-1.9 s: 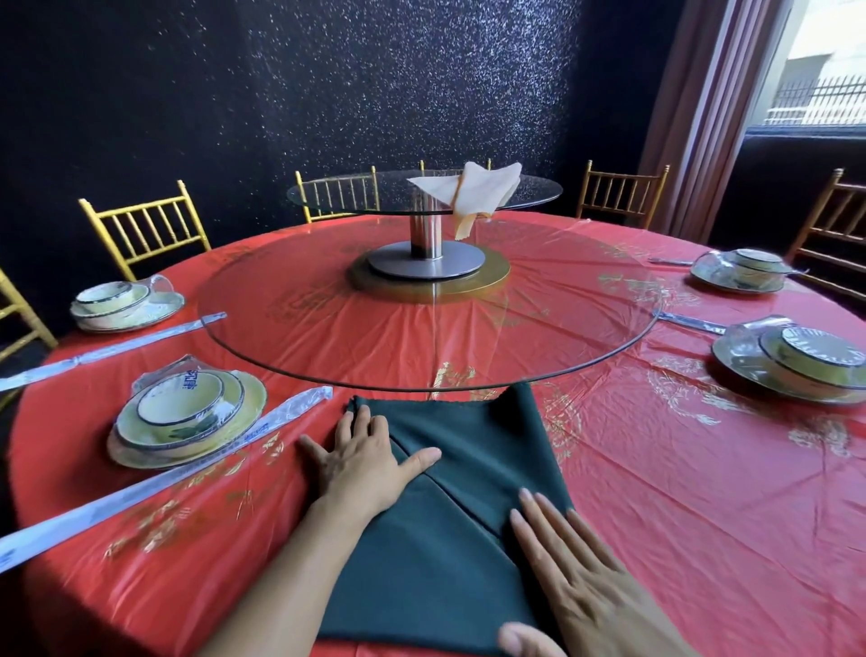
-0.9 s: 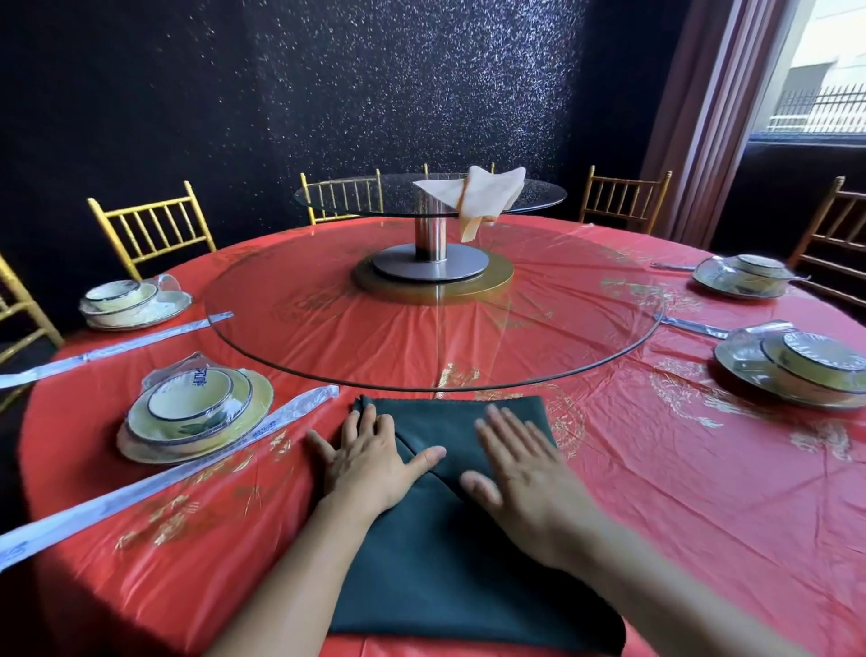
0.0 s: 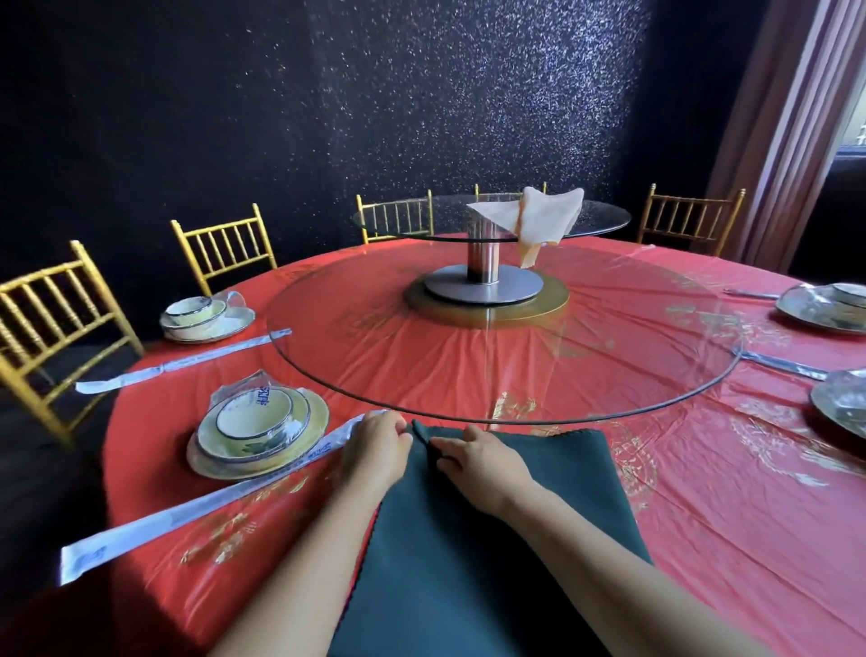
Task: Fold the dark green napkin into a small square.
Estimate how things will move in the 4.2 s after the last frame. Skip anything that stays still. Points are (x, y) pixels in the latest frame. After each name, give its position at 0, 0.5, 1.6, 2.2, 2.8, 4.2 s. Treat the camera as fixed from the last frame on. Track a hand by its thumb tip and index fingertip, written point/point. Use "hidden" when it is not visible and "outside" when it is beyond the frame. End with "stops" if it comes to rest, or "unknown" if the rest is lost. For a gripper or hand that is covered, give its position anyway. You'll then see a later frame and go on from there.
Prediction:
dark green napkin: (484, 542) (488, 539) (479, 521) (578, 396) (588, 361) (531, 493)
left hand: (408, 432)/(404, 424) (414, 436)/(397, 433) (460, 346)/(452, 341) (532, 129)/(556, 131) (520, 300)/(481, 159) (592, 595)/(558, 558)
right hand: (436, 453)/(428, 437) (439, 446)/(420, 425) (462, 351)/(462, 352) (521, 157)/(604, 155) (618, 76)/(667, 80) (523, 376)/(534, 351)

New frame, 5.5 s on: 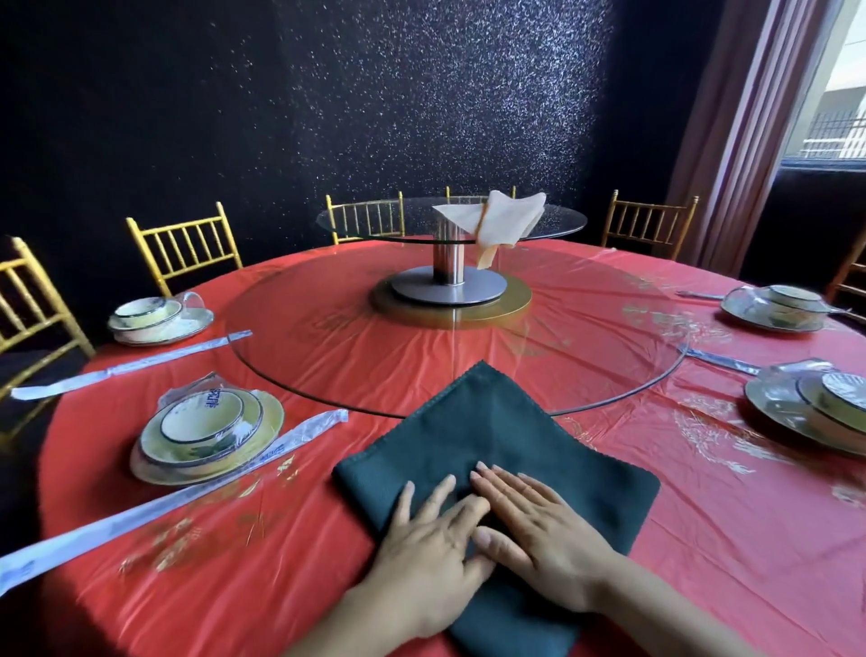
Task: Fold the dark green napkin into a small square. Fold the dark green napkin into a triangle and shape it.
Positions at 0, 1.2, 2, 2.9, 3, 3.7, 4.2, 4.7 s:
dark green napkin: (494, 474) (497, 454) (489, 446) (516, 544) (505, 553) (503, 557) (528, 544) (530, 546)
left hand: (507, 552)/(494, 482) (408, 466)/(411, 477) (406, 436)/(410, 429) (442, 504)/(432, 490) (442, 505)/(432, 491) (408, 608)/(360, 534) (587, 554)/(565, 494) (608, 594)/(569, 506)
right hand: (494, 536)/(470, 458) (593, 528)/(569, 500) (564, 438)/(577, 449) (551, 491)/(559, 476) (517, 519)/(500, 428) (493, 529)/(481, 442) (573, 509)/(557, 517) (692, 572)/(718, 563)

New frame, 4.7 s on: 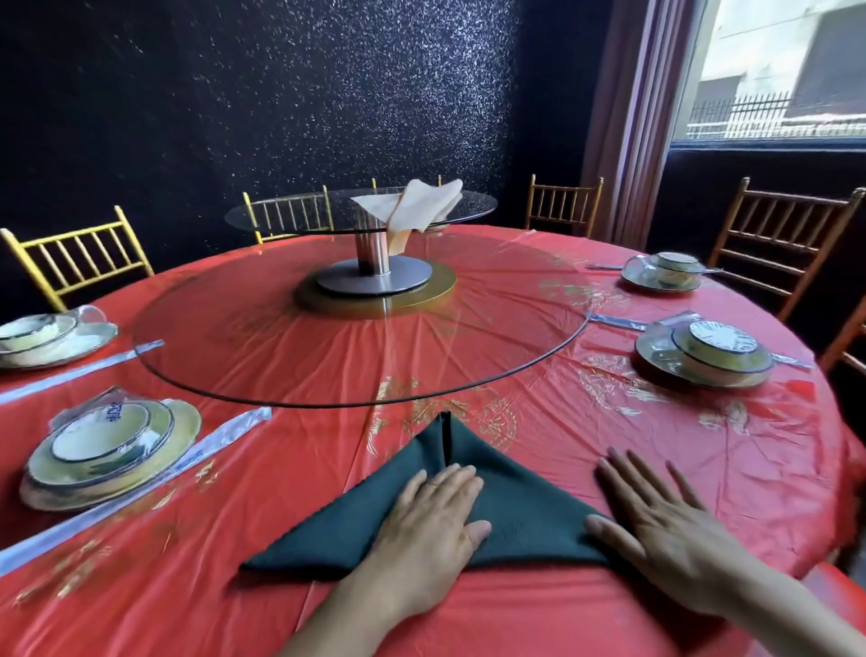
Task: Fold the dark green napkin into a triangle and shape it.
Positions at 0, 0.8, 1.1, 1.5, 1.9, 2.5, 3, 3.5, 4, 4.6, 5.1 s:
dark green napkin: (447, 504) (459, 512) (432, 503) (431, 505) (426, 514) (426, 502) (418, 501) (428, 501) (421, 497) (415, 498) (406, 502)
left hand: (508, 530)/(485, 464) (500, 475)/(476, 420) (524, 541)/(527, 476) (515, 522)/(533, 481) (472, 449)/(493, 447) (446, 517)/(455, 497) (439, 543)/(469, 495) (442, 541)/(466, 501) (435, 545)/(469, 502) (430, 570)/(449, 560) (421, 580)/(448, 560)
right hand: (587, 503)/(614, 494) (546, 487)/(566, 509) (543, 494)/(569, 468) (593, 505)/(571, 490) (482, 503)/(451, 499) (471, 540)/(441, 505) (474, 495)/(461, 490) (468, 446)/(480, 451) (454, 494)/(469, 498) (452, 513)/(471, 528) (457, 535)/(469, 439)

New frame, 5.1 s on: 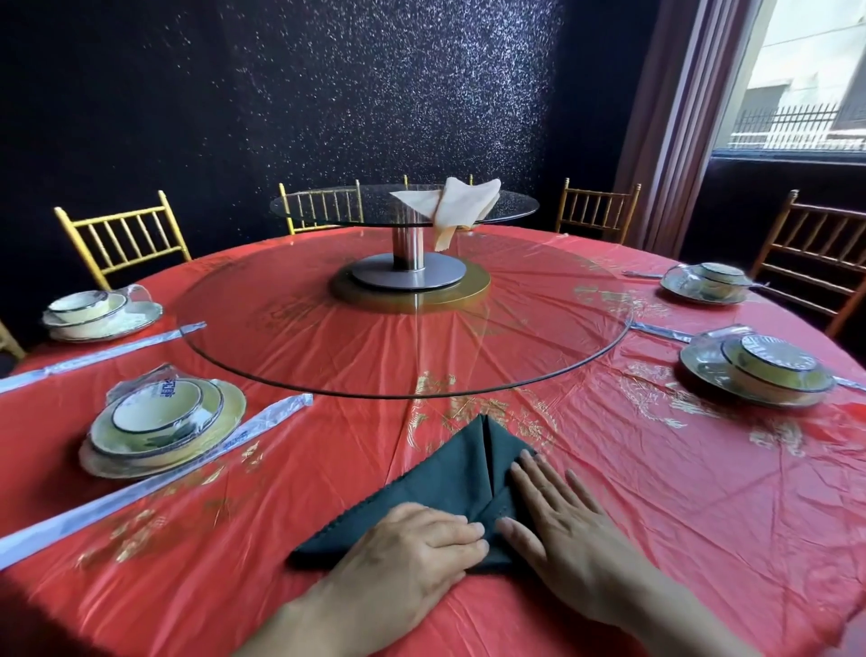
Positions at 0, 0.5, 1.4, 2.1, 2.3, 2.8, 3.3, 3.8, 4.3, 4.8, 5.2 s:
dark green napkin: (453, 497) (460, 496) (465, 503) (462, 500) (494, 496) (493, 499) (492, 497) (500, 490) (496, 500) (507, 496) (499, 493)
left hand: (468, 576)/(494, 558) (475, 593)/(493, 559) (398, 525)/(348, 505) (431, 579)/(414, 513) (466, 545)/(473, 513) (475, 562)/(476, 535) (476, 554)/(473, 554) (515, 538)/(508, 498) (496, 490)/(459, 464) (514, 477)/(508, 453) (514, 512)/(544, 473)
right hand: (513, 534)/(514, 439) (487, 566)/(490, 498) (488, 603)/(468, 556) (475, 587)/(459, 555) (502, 581)/(475, 532) (524, 528)/(514, 507) (527, 531)/(510, 497) (528, 538)/(510, 493) (525, 536)/(505, 486) (521, 533)/(501, 481) (547, 551)/(553, 536)

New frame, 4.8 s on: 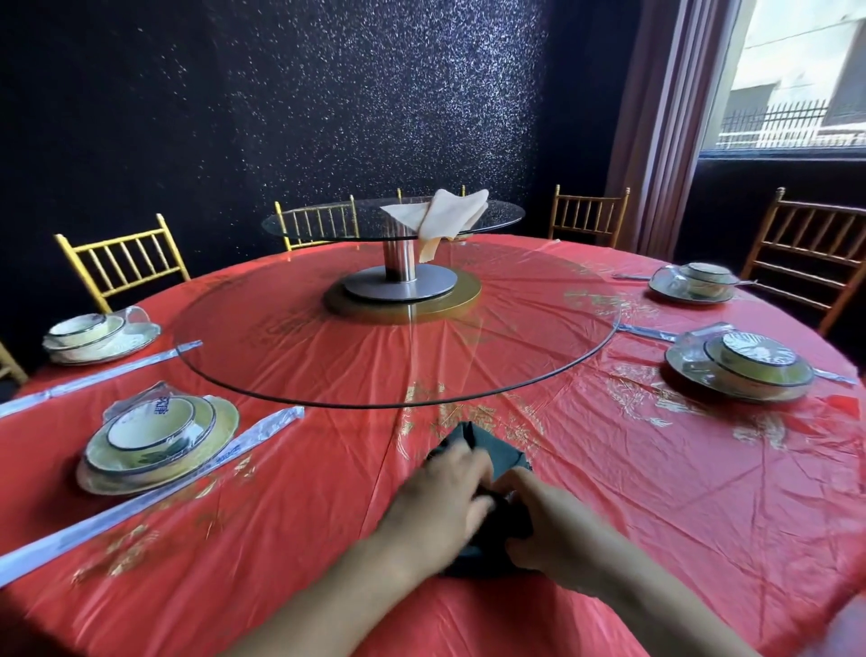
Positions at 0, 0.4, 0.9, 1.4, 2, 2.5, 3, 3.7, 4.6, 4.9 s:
left hand: (495, 479)/(490, 457) (497, 514)/(525, 474) (485, 509)/(489, 505) (493, 503)/(487, 494) (525, 564)/(522, 492) (521, 560)/(530, 519) (526, 557)/(528, 540) (516, 555)/(520, 535) (501, 563)/(481, 538) (454, 546)/(441, 550)
right hand: (504, 534)/(485, 484) (529, 551)/(534, 536) (519, 501)/(494, 494) (529, 516)/(528, 515) (531, 502)/(523, 497) (530, 492)/(523, 486) (525, 531)/(518, 530) (508, 570)/(524, 505) (485, 566)/(520, 538) (481, 567)/(524, 547)

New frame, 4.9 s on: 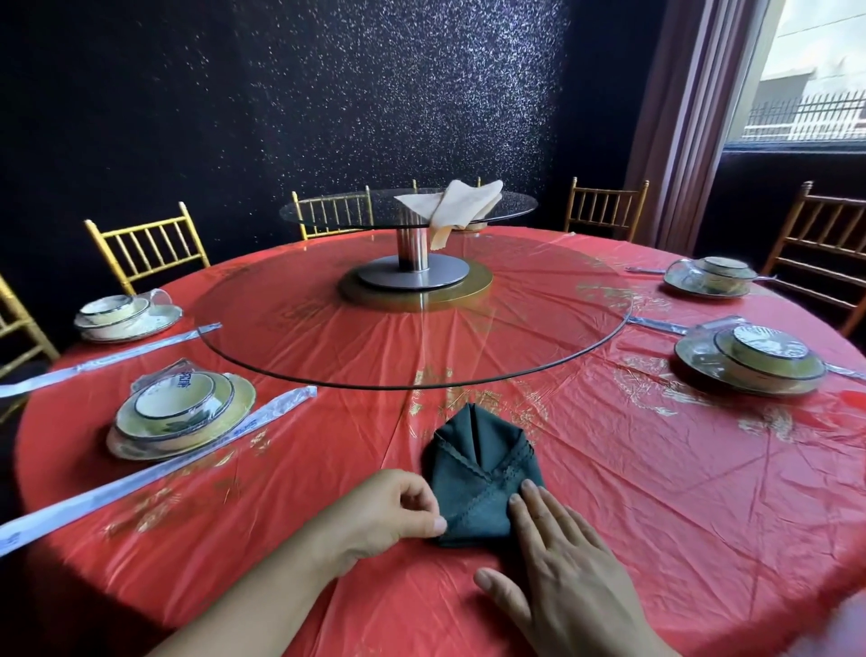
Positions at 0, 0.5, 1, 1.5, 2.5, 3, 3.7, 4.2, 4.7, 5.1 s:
dark green napkin: (480, 478) (482, 473) (480, 473) (481, 487) (472, 469) (496, 454) (511, 392) (497, 393) stops
left hand: (456, 518)/(442, 520) (475, 484)/(468, 485) (471, 512)/(446, 504) (471, 504)/(462, 491) (478, 476)/(423, 428) (516, 479)/(494, 443) (491, 423)/(479, 416) (496, 418)/(460, 402) (518, 401)/(460, 395) (468, 402)/(457, 394)
right hand: (480, 537)/(524, 524) (505, 475)/(521, 493) (502, 475)/(500, 492) (467, 445)/(457, 394) (494, 490)/(500, 487) (515, 463)/(517, 483) (549, 440)/(522, 417) (497, 421)/(513, 401) (491, 406)/(530, 398) (522, 399)/(528, 407)

